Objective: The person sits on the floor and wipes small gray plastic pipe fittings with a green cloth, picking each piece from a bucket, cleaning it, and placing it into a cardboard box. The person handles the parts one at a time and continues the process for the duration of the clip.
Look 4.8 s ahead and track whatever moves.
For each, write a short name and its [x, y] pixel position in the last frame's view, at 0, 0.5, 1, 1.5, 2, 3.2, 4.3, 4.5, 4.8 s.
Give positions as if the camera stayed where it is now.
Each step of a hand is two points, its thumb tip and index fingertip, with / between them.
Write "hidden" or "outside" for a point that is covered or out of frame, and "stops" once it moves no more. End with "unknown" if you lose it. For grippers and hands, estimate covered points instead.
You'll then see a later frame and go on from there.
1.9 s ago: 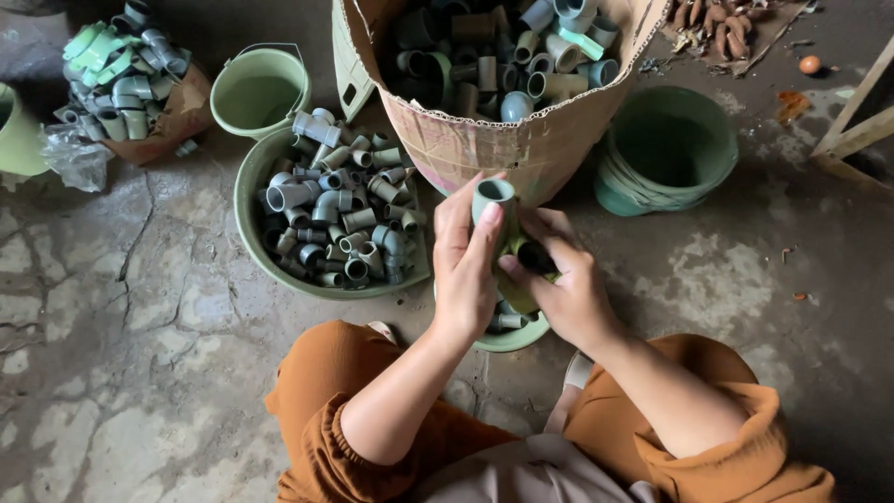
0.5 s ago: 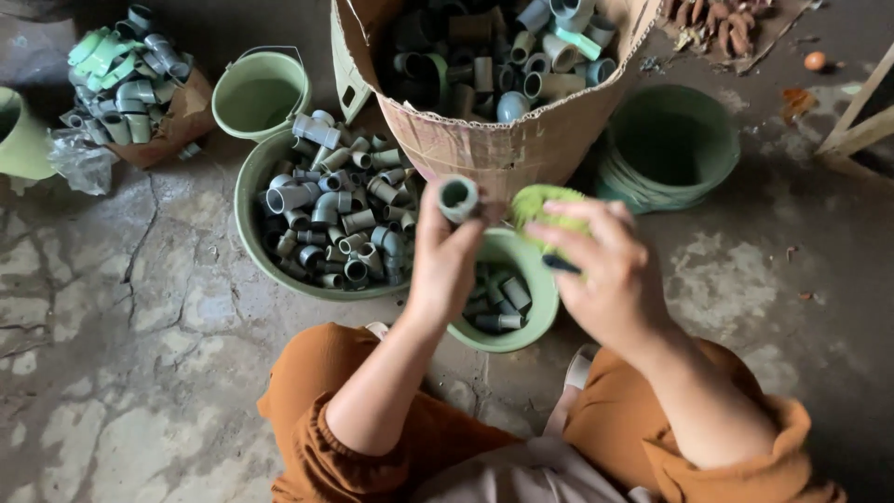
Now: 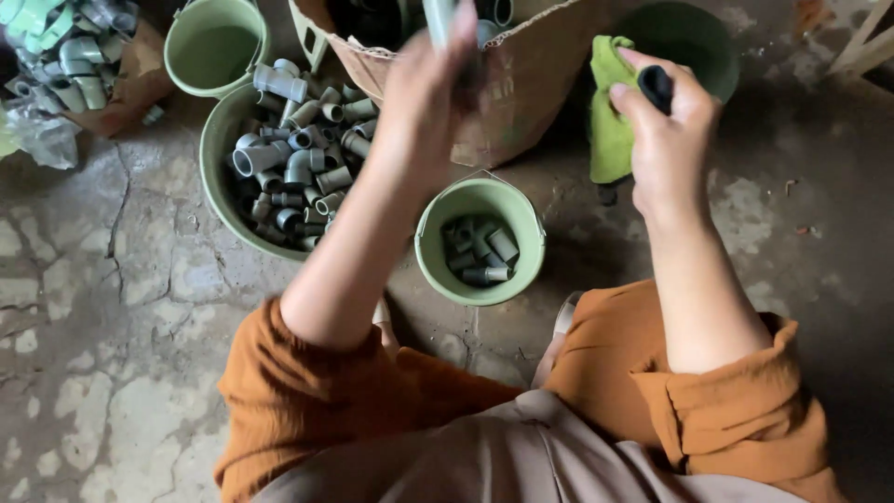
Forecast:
green cloth with dark edging: [610, 112] [633, 104] [649, 116] [604, 122] [465, 156] [487, 180] [507, 193] [500, 189] [484, 183]
short gray pipe fitting: hidden hidden hidden [541, 185] [437, 139] [466, 152] [481, 155] [474, 155] [463, 157]
left hand: [470, 23]/[486, 58] [592, 62]/[578, 130] [501, 281]/[501, 276] [543, 187]/[529, 199] [448, 145]/[460, 128] [468, 162]/[453, 130] [472, 168]/[468, 136] [464, 169]/[462, 142] [475, 169]/[458, 145]
right hand: [617, 88]/[621, 49] [642, 77]/[652, 40] [657, 71]/[674, 81] [606, 91]/[613, 57] [471, 193]/[454, 166] [478, 186]/[485, 141] [497, 176]/[492, 140] [493, 181]/[500, 131] [482, 197]/[488, 132]

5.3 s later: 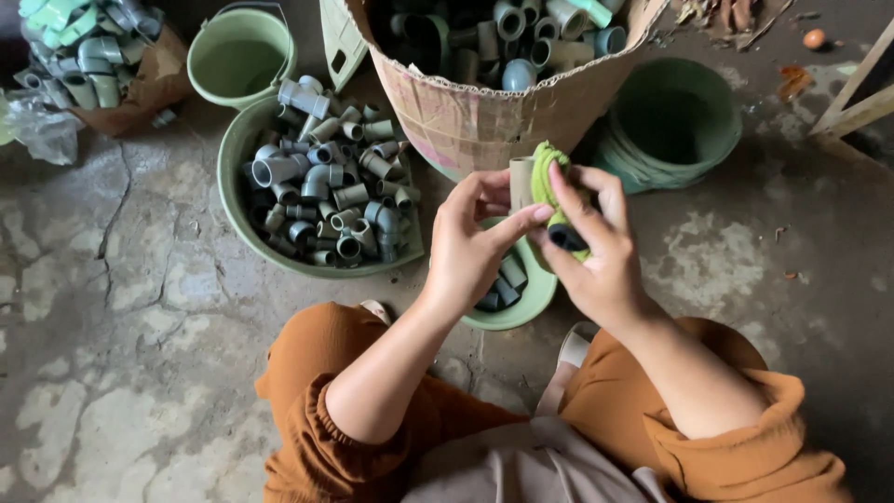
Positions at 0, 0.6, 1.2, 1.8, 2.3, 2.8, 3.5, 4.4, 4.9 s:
green cloth with dark edging: [550, 193] [556, 195] [569, 214] [637, 176] [670, 143] [696, 169] [696, 148] [550, 171] [512, 193]
short gray pipe fitting: [522, 184] [532, 194] [517, 181] [507, 214] hidden hidden hidden hidden hidden
blue-gray pipe adapter: hidden hidden hidden hidden hidden hidden hidden [515, 193] [468, 175]
left hand: [554, 211]/[521, 180] [557, 213]/[531, 178] [520, 200]/[507, 165] [501, 189]/[512, 203] unknown
right hand: [534, 225]/[553, 167] [545, 222]/[556, 168] [561, 224]/[568, 191] [638, 144]/[653, 119] [690, 108]/[698, 91] [722, 121]/[755, 127] [707, 116]/[711, 95] [540, 211]/[537, 178] [521, 222]/[512, 189]

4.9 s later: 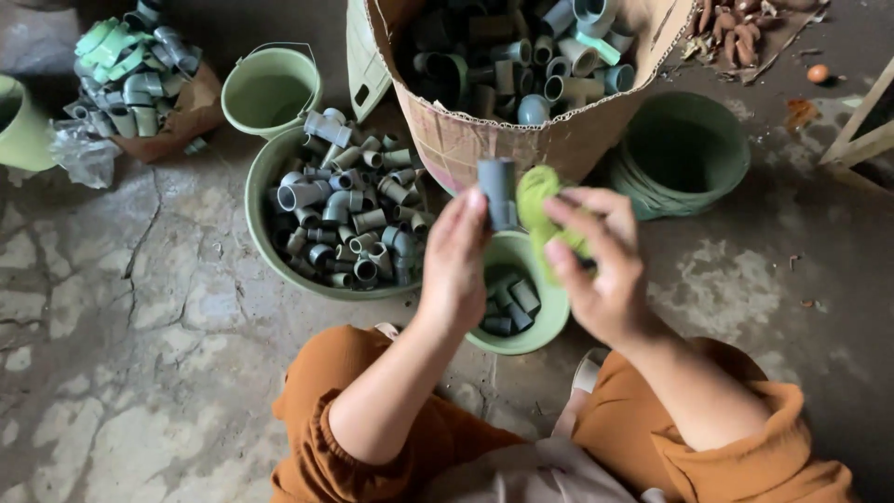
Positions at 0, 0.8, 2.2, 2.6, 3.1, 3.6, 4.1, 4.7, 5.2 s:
green cloth with dark edging: [543, 210] [539, 227] [552, 227] [574, 251] [563, 255] [568, 265] [570, 292] [571, 237] [681, 177]
blue-gray pipe adapter: [497, 193] [482, 178] [518, 200] [546, 204] [526, 209] [528, 223] [532, 213] [501, 194] [557, 220]
left hand: [476, 198]/[490, 186] [455, 185]/[472, 171] [539, 225]/[507, 187] [555, 235]/[531, 190] [536, 218]/[516, 179] [568, 245]/[546, 214] [560, 229]/[540, 181] [528, 219]/[512, 180] [566, 190]/[573, 216]
right hand: [552, 237]/[544, 205] [537, 253]/[520, 236] [552, 250]/[550, 199] [570, 234]/[565, 186] [561, 237]/[554, 189] [562, 238]/[548, 200] [571, 239]/[544, 218] [575, 258]/[555, 238] [700, 136]/[705, 117]

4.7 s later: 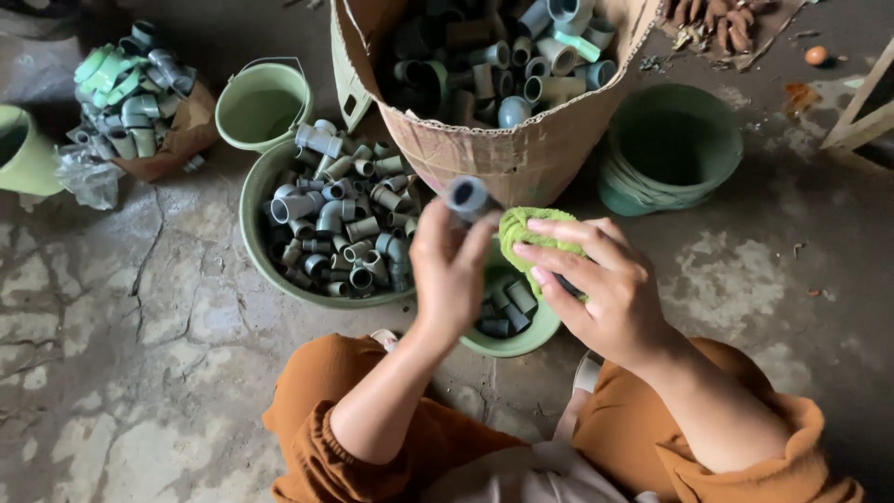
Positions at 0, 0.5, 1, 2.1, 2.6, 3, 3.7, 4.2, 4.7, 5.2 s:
green cloth with dark edging: [534, 240] [650, 172] [664, 173] [662, 174] [529, 204] [523, 235] [537, 239] [545, 240] [515, 251] [518, 249]
blue-gray pipe adapter: [469, 200] [529, 221] hidden hidden hidden hidden hidden hidden hidden hidden
gray rimmed pipe fitting: hidden hidden hidden [529, 281] [488, 200] [487, 236] [479, 241] [491, 234] [476, 226] [487, 224]
left hand: [497, 222]/[479, 185] [536, 192]/[546, 217] [651, 202]/[651, 199] [534, 282]/[531, 278] [512, 217]/[503, 180] [506, 244]/[498, 212] [493, 258]/[476, 221] [521, 254]/[500, 219] [491, 233]/[479, 203] [505, 246]/[476, 205]
right hand: [539, 261]/[517, 242] [666, 130]/[670, 111] [692, 124]/[688, 129] [679, 139]/[675, 123] [531, 226]/[521, 216] [521, 246]/[509, 240] [535, 249]/[526, 245] [552, 241]/[544, 227] [518, 259]/[509, 243] [528, 258]/[515, 241]

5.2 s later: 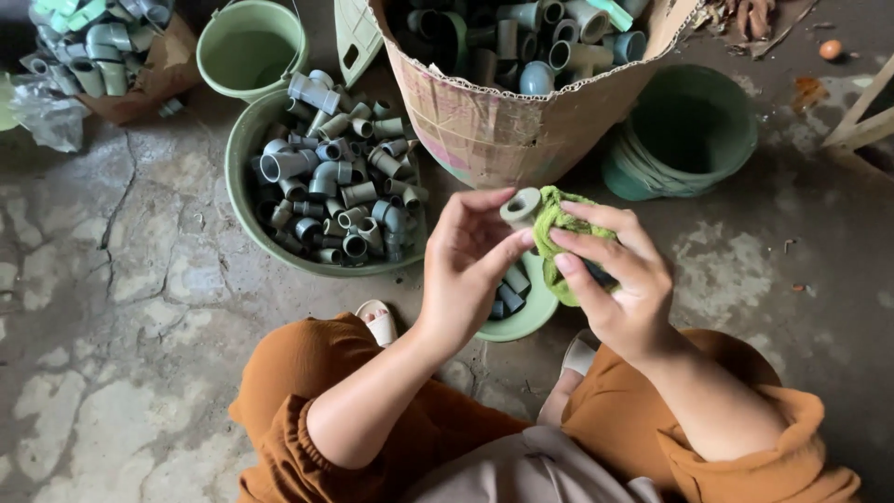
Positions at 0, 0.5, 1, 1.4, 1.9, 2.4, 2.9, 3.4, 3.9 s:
green cloth with dark edging: [556, 240] [571, 261] [555, 256] [548, 249] [547, 250] [550, 252] [543, 242] [572, 288] [615, 219]
gray rimmed pipe fitting: [521, 211] [539, 226] [523, 222] [513, 218] [512, 220] [515, 217] [504, 230] [546, 259] [474, 244]
left hand: [541, 236]/[509, 189] [544, 240]/[516, 189] [532, 231]/[506, 197] [497, 214]/[492, 199] [513, 227]/[500, 211] [536, 239]/[513, 209] [546, 249]/[506, 196] [547, 271]/[552, 229] [467, 220]/[471, 228]
right hand: [566, 251]/[554, 232] [570, 228]/[562, 215] [549, 235]/[550, 210] [544, 244]/[543, 215] [542, 243]/[541, 214] [547, 240]/[548, 209] [538, 257]/[538, 223] [565, 237]/[538, 214] [625, 178]/[611, 164]

